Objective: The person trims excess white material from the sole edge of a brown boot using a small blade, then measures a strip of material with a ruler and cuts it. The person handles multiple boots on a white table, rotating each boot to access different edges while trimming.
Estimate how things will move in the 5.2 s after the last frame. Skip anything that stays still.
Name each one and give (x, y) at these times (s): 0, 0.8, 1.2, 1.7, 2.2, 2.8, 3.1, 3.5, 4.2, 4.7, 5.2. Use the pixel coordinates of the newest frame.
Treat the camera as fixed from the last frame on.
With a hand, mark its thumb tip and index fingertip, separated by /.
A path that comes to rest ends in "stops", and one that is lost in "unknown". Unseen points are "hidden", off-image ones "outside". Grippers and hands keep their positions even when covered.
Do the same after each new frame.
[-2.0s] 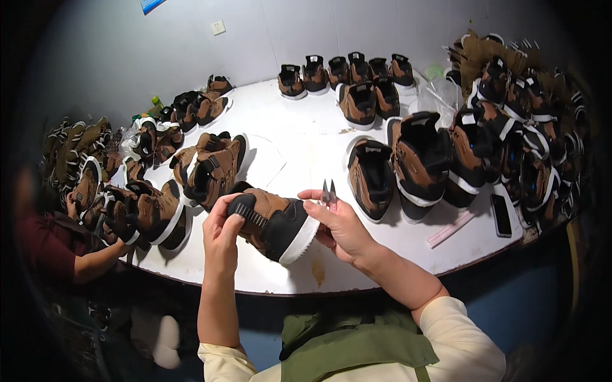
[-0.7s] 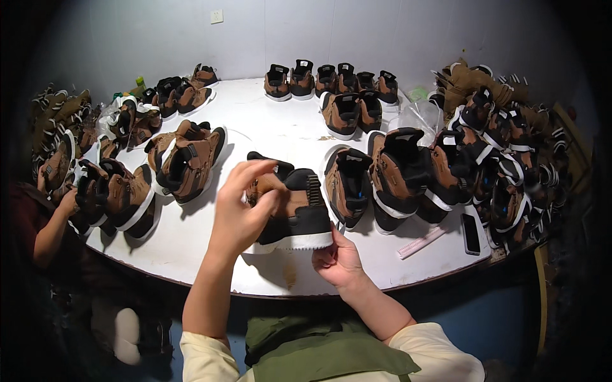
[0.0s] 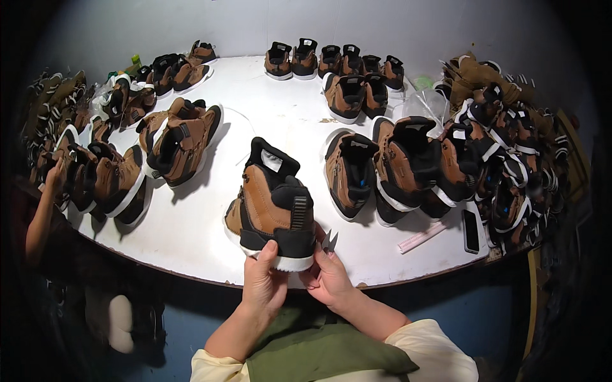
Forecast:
brown and black boot: (273, 210) (278, 220) (280, 217) (276, 224) (282, 221) (293, 205) (292, 206) (293, 207) (275, 196) (272, 206) (272, 206)
small metal thread snips: (329, 244) (338, 233) (339, 232) (332, 242) (342, 229) (359, 205) (361, 203) (361, 204) (286, 238) hidden hidden
rolled white sheet with red stickers: (422, 237) (422, 237) (422, 237) (422, 237) (422, 237) (422, 237) (422, 237) (422, 237) (422, 237) (422, 237) (403, 238)
left hand: (266, 242)/(272, 224) (261, 244)/(276, 227) (241, 262)/(243, 265) (266, 265)/(262, 259) (271, 251)/(268, 248) (273, 232)/(274, 223) (257, 242)/(260, 243) (262, 242)/(274, 251) (256, 240)/(261, 228) (274, 254)/(273, 251) (270, 249)/(267, 242)
right hand: (317, 242)/(306, 224) (301, 241)/(302, 210) (303, 241)/(304, 216) (295, 251)/(296, 225) (305, 243)/(308, 216) (323, 213)/(328, 188) (324, 211)/(329, 188) (326, 212)/(330, 189) (285, 237)/(281, 218) (406, 248)/(402, 230) (414, 238)/(408, 227)

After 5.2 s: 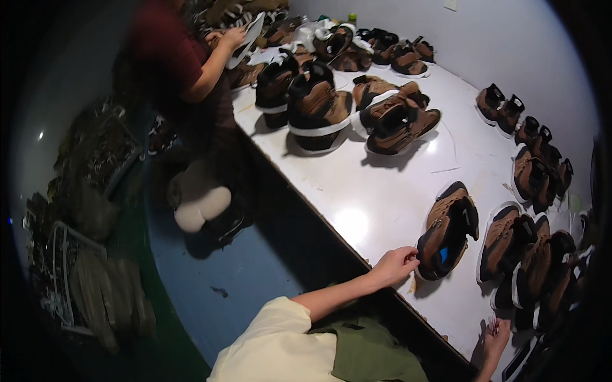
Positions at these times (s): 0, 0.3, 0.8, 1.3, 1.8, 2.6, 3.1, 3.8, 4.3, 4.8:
rolled white sheet with red stickers: (491, 326) (488, 300) (470, 266) (468, 272) (505, 300) (510, 300) (502, 306) (506, 307) (517, 313) (516, 315)
left hand: (416, 260)/(415, 253) (429, 281)/(432, 269) (426, 264)/(427, 245) (418, 253)/(421, 241) (468, 247)/(471, 233) (443, 299)/(444, 293) (447, 287)/(447, 287) (437, 300)/(445, 291) (450, 304)/(450, 303) (458, 297)/(458, 296)
right hand: (490, 334)/(495, 322) (472, 309)/(481, 296) (437, 273)/(441, 251) (439, 280)/(458, 255) (458, 315)/(460, 300) (470, 296)/(464, 300) (469, 300)/(463, 301) (473, 298)/(469, 297) (482, 316)/(472, 297) (464, 310)/(463, 305)

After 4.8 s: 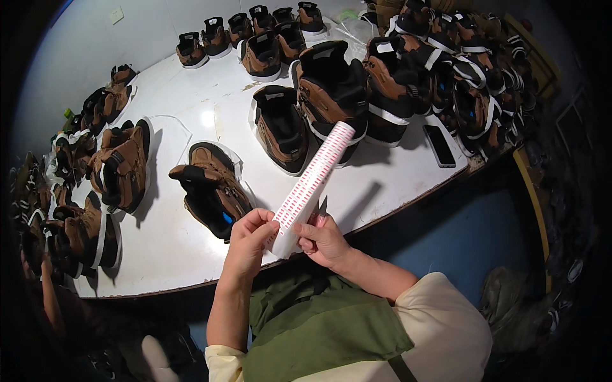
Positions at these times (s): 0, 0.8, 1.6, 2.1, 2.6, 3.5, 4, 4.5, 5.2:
small metal thread snips: (321, 209) (336, 214) (338, 217) (340, 217) (341, 217) (342, 216) (353, 201) (314, 216) (270, 190)
rolled white sheet with red stickers: (312, 188) (335, 188) (337, 196) (340, 195) (343, 196) (342, 194) (347, 184) stops
left hand: (275, 222)/(276, 220) (281, 226)/(277, 219) (285, 229)/(279, 225) (288, 228)/(283, 223) (288, 227)/(284, 221) (290, 226)/(285, 225) (293, 250)/(286, 250) (232, 261)/(226, 257) (186, 207)/(180, 208)
right hand: (295, 221)/(293, 217) (300, 221)/(301, 214) (301, 224)/(301, 216) (302, 223)/(303, 216) (304, 223)/(303, 217) (304, 224)/(306, 219) (331, 199)/(331, 203) (300, 217)/(293, 222) (259, 182)/(255, 199)

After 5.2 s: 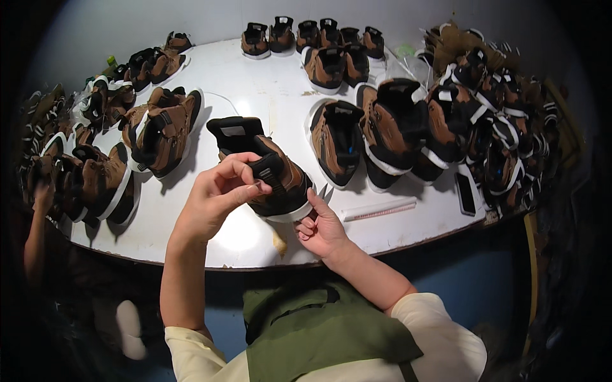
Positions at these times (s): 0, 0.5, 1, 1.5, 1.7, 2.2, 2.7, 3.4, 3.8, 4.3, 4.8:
brown and black boot: (266, 172) (263, 147) (259, 149) (259, 151) (260, 151) (259, 152) (259, 151) (266, 155) (237, 167) (457, 72) (511, 55)
small metal thread snips: (322, 195) hidden hidden hidden hidden (323, 179) (324, 179) (325, 192) (298, 193) hidden hidden
left hand: (255, 187)/(247, 186) (240, 192)/(237, 192) (252, 190)/(247, 188) (261, 197)/(256, 194) (263, 197)/(257, 195) (261, 193)/(256, 189) (264, 189)/(257, 187) (271, 199)/(251, 167) (232, 194)/(218, 174) (216, 208)/(211, 199) (233, 237)/(230, 231)
right hand: (315, 184)/(305, 199) (317, 158)/(315, 181) (311, 161)/(307, 181) (310, 166)/(306, 184) (311, 165)/(306, 184) (312, 167)/(307, 187) (311, 167)/(308, 186) (313, 178)/(316, 203) (284, 185)/(287, 210) (482, 136)/(476, 134) (522, 78)/(517, 85)

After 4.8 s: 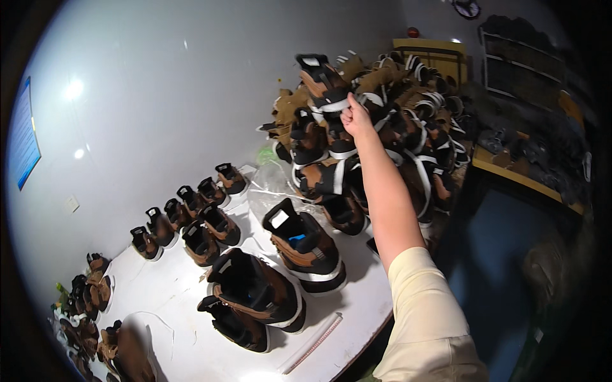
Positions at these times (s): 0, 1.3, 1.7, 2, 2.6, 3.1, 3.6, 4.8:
brown and black boot: (323, 84) (307, 141) stops
small metal thread snips: hidden hidden (217, 371) (217, 368) (237, 366) (243, 363) (241, 367) (237, 381)
brown and black boot: (131, 353) (131, 353) (160, 371) outside outside outside outside outside
left hand: outside outside/(139, 381) outside outside outside outside outside outside
right hand: (349, 92)/(350, 104) (232, 369)/(223, 368) (205, 377)/(209, 375) (204, 375)/(208, 375) (226, 374)/(226, 375) (236, 369)/(231, 375) (235, 375)/(232, 380) outside/(222, 372)

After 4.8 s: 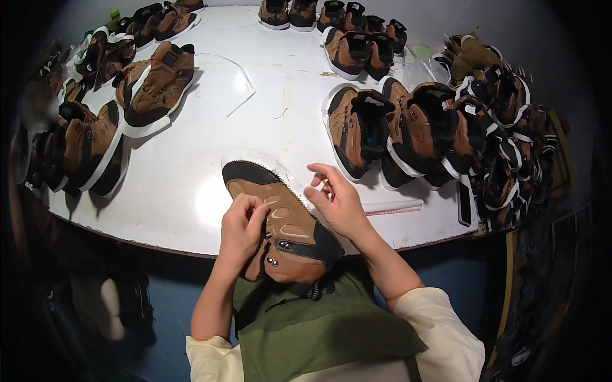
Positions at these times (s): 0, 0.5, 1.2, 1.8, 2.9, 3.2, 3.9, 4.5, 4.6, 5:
small metal thread snips: (327, 191) (280, 200) (273, 204) (273, 203) (306, 162) (304, 166) (305, 170) (301, 172) (309, 172) (309, 181)
brown and black boot: (282, 224) (278, 226) (276, 227) (277, 226) (281, 220) (283, 224) (279, 221) (269, 217) stops
left hand: (265, 207)/(259, 210) (263, 200)/(259, 205) (264, 199)/(260, 205) (264, 200)/(260, 204) (231, 235)/(234, 231) (284, 181)/(283, 172) (220, 217)/(218, 216) (273, 284)/(257, 243) (287, 285)/(274, 245) (288, 291)/(278, 258)
right hand: (306, 186)/(309, 170) (286, 212)/(288, 194) (278, 212)/(284, 204) (280, 212)/(286, 209) (293, 174)/(292, 177) (296, 182)/(291, 180) (296, 182)/(296, 185) (290, 190)/(282, 194) (297, 190)/(285, 195) (298, 197)/(282, 202)

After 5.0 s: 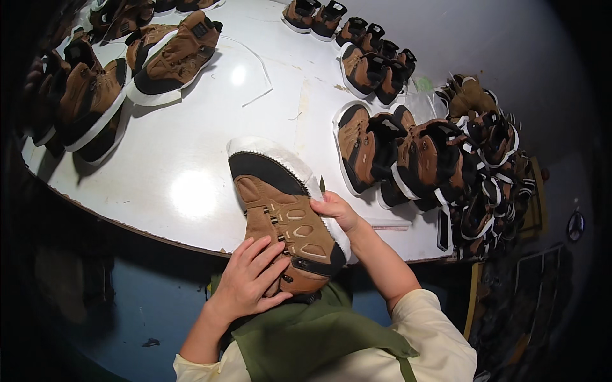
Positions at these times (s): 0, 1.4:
left hand: (288, 294)/(286, 260) (264, 226)/(259, 223)
right hand: (310, 201)/(291, 204) (297, 197)/(287, 201)

